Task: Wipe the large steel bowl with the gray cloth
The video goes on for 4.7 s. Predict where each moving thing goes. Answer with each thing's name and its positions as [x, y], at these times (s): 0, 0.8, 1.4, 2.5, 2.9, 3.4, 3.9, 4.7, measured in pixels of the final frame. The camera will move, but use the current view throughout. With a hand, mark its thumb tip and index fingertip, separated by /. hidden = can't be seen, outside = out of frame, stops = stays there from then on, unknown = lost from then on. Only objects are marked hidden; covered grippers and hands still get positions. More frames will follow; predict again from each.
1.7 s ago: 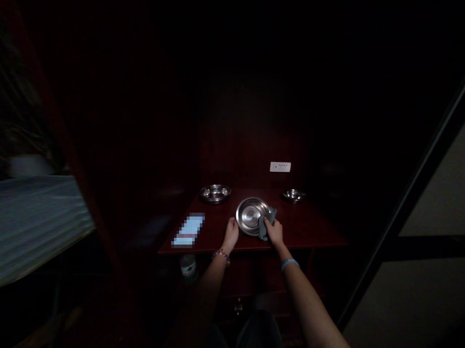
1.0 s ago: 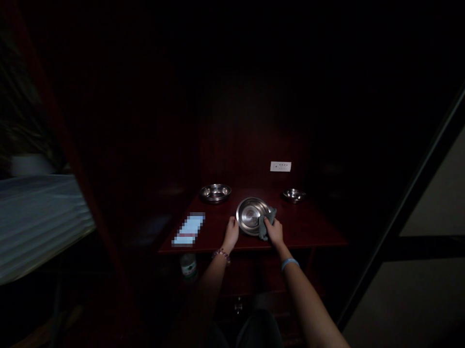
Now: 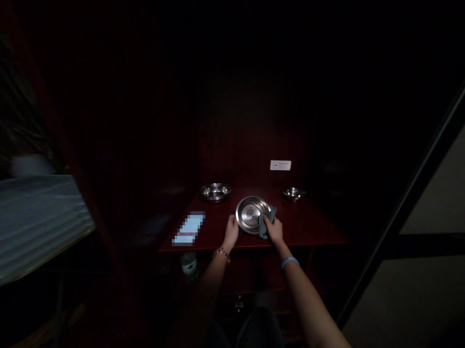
left hand: [239, 216]/[239, 219] [239, 217]/[239, 219] [240, 217]/[239, 219] [235, 213]/[240, 215] [252, 223]/[248, 214] [246, 221]/[244, 214] [244, 217]/[242, 211] [249, 222]/[245, 213]

